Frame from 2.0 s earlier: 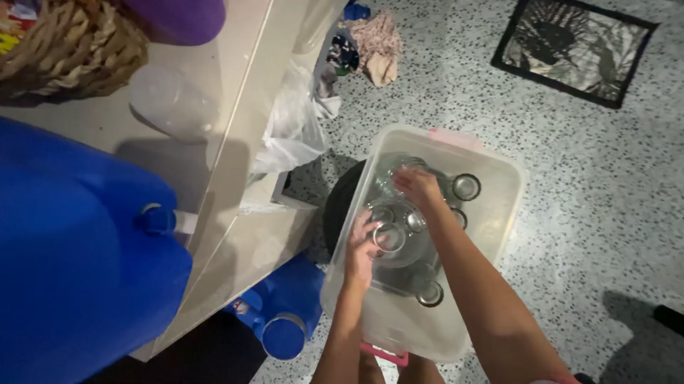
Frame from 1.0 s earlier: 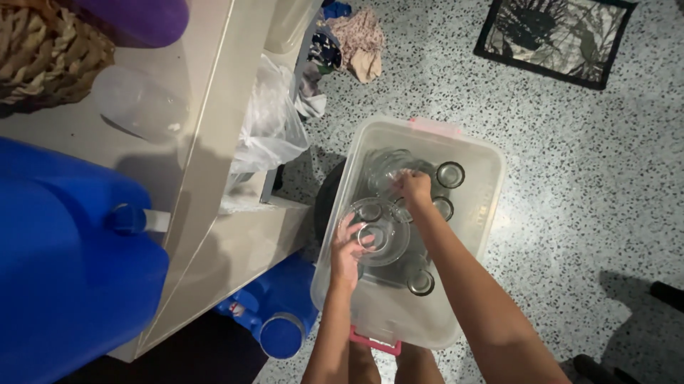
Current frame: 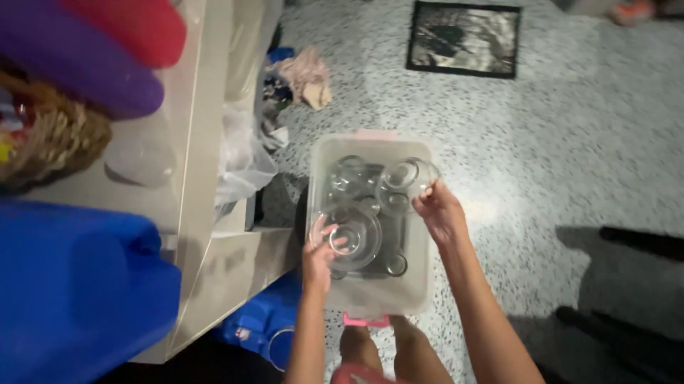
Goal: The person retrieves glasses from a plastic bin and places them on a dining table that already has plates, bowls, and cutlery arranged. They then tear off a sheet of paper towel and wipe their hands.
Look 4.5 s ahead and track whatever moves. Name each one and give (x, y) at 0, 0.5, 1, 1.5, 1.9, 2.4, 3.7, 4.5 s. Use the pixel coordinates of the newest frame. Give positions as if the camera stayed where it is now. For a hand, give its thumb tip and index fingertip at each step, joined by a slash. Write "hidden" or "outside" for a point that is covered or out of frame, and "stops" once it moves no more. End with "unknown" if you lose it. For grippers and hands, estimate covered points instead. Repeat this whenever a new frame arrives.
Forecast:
clear glass bowl: (346, 236) (433, 277) outside outside outside outside outside outside
clear glass bowl: (409, 186) (562, 345) outside outside outside outside outside outside
left hand: (330, 241)/(323, 217) (404, 266)/(406, 238) outside outside outside outside outside outside
right hand: (440, 180)/(434, 184) (522, 378)/(525, 374) outside outside outside outside outside outside

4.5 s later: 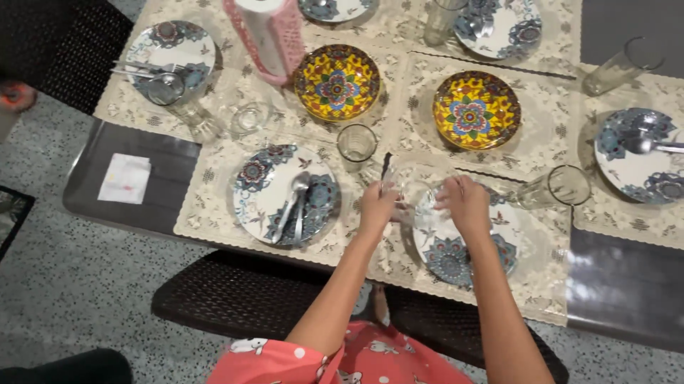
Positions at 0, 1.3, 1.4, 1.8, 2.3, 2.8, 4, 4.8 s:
clear glass bowl: (419, 188) (385, 155) stops
left hand: (395, 193)/(397, 186) (345, 214)/(347, 207) (295, 231)/(298, 220) (85, 372)/(89, 354) outside outside outside outside
right hand: (449, 181)/(444, 188) (350, 211)/(356, 190) (302, 228)/(303, 209) outside/(50, 376) outside outside outside outside

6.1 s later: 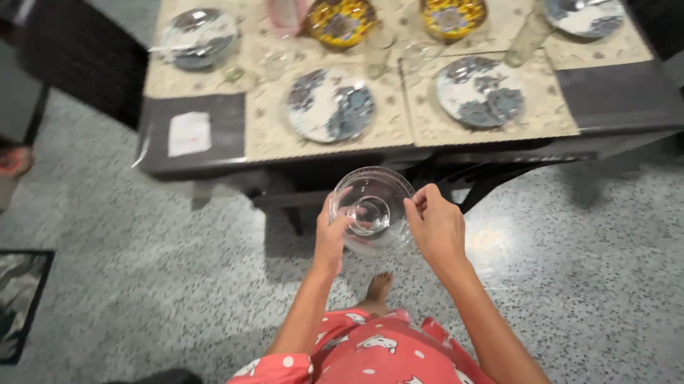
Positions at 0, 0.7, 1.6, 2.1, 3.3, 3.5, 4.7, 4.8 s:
clear glass bowl: (373, 208) (583, 131) (674, 49) outside (467, 14) (458, 16) (448, 24) (448, 24)
clear glass bowl: (372, 213) (599, 130) outside (643, 23) outside outside outside outside
left hand: (348, 219)/(349, 189) (528, 143)/(521, 134) (623, 61)/(606, 65) (592, 41)/(568, 51) (570, 14)/(544, 25) (567, 17)/(540, 28) outside/(630, 12) outside/(649, 4)
right hand: (407, 203)/(419, 205) (607, 126)/(617, 129) outside outside (475, 13)/(480, 12) (470, 16)/(474, 16) outside/(640, 19) outside/(660, 10)

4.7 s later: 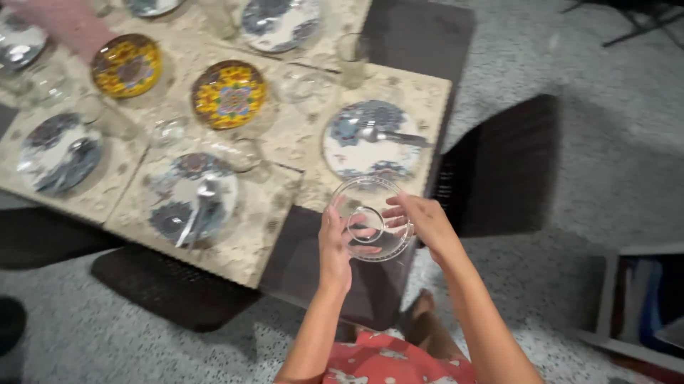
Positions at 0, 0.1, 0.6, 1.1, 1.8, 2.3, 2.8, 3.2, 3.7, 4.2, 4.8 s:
clear glass bowl: (370, 219) (430, 225) outside outside outside outside outside outside outside outside outside
left hand: (328, 209)/(342, 196) (365, 210)/(375, 197) (581, 165)/(576, 159) (600, 82)/(595, 86) outside outside outside outside outside outside/(179, 6) outside/(173, 12)
right hand: (405, 194)/(390, 205) (431, 204)/(419, 208) (651, 172)/(625, 176) (658, 98)/(639, 101) outside outside outside outside outside (169, 29)/(171, 34) (151, 46)/(157, 50)

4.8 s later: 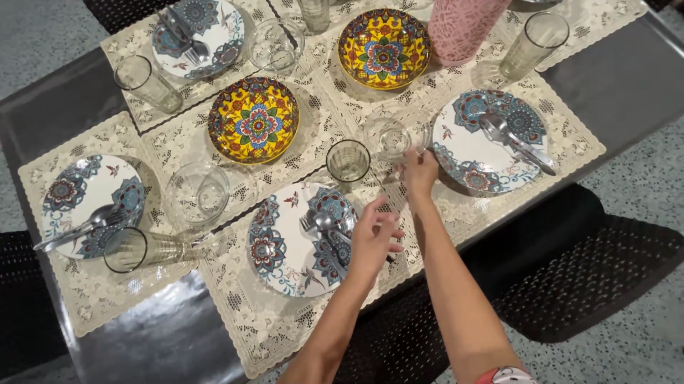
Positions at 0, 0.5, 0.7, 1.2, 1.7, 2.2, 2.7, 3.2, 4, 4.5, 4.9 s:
clear glass bowl: (393, 138) (351, 154) (351, 154) (351, 154) (351, 154) (388, 162) (448, 159) stops
left hand: (393, 218)/(385, 197) (332, 221)/(341, 214) (285, 207)/(298, 208) (278, 176)/(294, 181) (275, 202)/(292, 212) (371, 230)/(383, 237) (380, 232)/(392, 236) (364, 273)/(380, 281) outside outside outside
right hand: (412, 149)/(407, 155) (421, 162)/(418, 164) (386, 181)/(384, 184) (311, 187)/(310, 185) (378, 209)/(373, 209) (411, 169)/(406, 176) (402, 160)/(396, 168) (394, 267)/(390, 259) outside outside outside

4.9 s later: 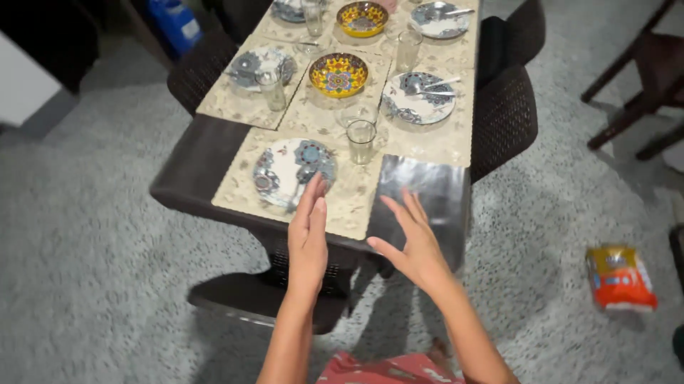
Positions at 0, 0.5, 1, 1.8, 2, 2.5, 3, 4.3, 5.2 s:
left hand: (320, 202)/(318, 178) (202, 256)/(216, 224) (130, 290)/(156, 259) (17, 173)/(53, 161) (28, 144)/(61, 135) (41, 73)/(66, 71) (86, 25)/(104, 24) outside outside
right hand: (370, 241)/(384, 195) (274, 291)/(300, 240) (209, 314)/(238, 259) (90, 189)/(101, 167) (97, 157)/(105, 140) (91, 76)/(95, 64) (133, 44)/(139, 36) outside outside

